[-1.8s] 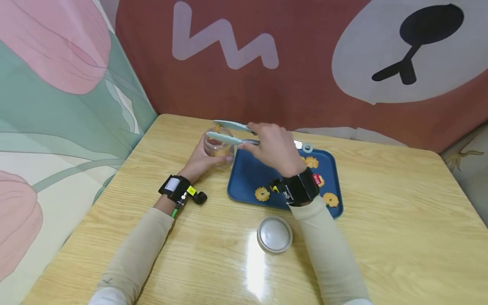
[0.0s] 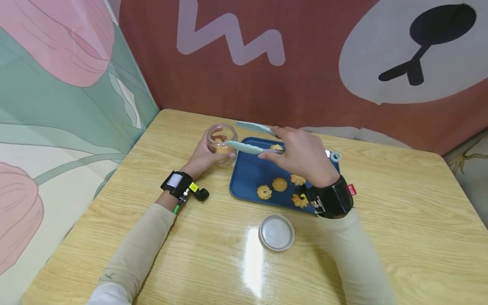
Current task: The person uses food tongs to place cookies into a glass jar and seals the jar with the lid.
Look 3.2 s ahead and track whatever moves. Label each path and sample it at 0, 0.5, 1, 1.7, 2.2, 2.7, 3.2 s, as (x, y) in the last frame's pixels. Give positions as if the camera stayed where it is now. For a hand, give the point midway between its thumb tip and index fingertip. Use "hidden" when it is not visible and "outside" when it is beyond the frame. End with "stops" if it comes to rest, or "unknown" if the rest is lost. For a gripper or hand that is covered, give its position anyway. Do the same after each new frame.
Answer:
light blue food tongs: (268, 142) (304, 164) (311, 177) (312, 179) (312, 174) (309, 164) (300, 154)
round swirl cookie: (280, 184) (280, 184) (280, 184) (279, 182) (278, 179) (271, 169) (261, 156)
right hand: (267, 143) (298, 166) (306, 181) (306, 183) (307, 179) (303, 171) (295, 158)

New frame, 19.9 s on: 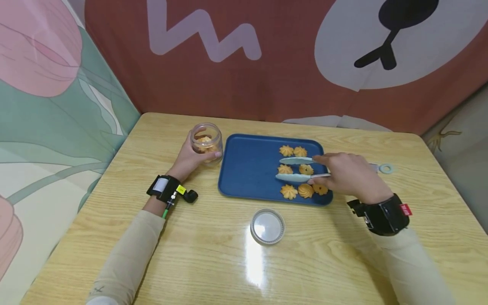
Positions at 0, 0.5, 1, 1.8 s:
light blue food tongs: (319, 169) (316, 169) (301, 160) (263, 126)
flower-shaped cookie: (285, 170) (281, 171) (264, 160) (228, 128)
right hand: (314, 172) (310, 173) (293, 163) (257, 130)

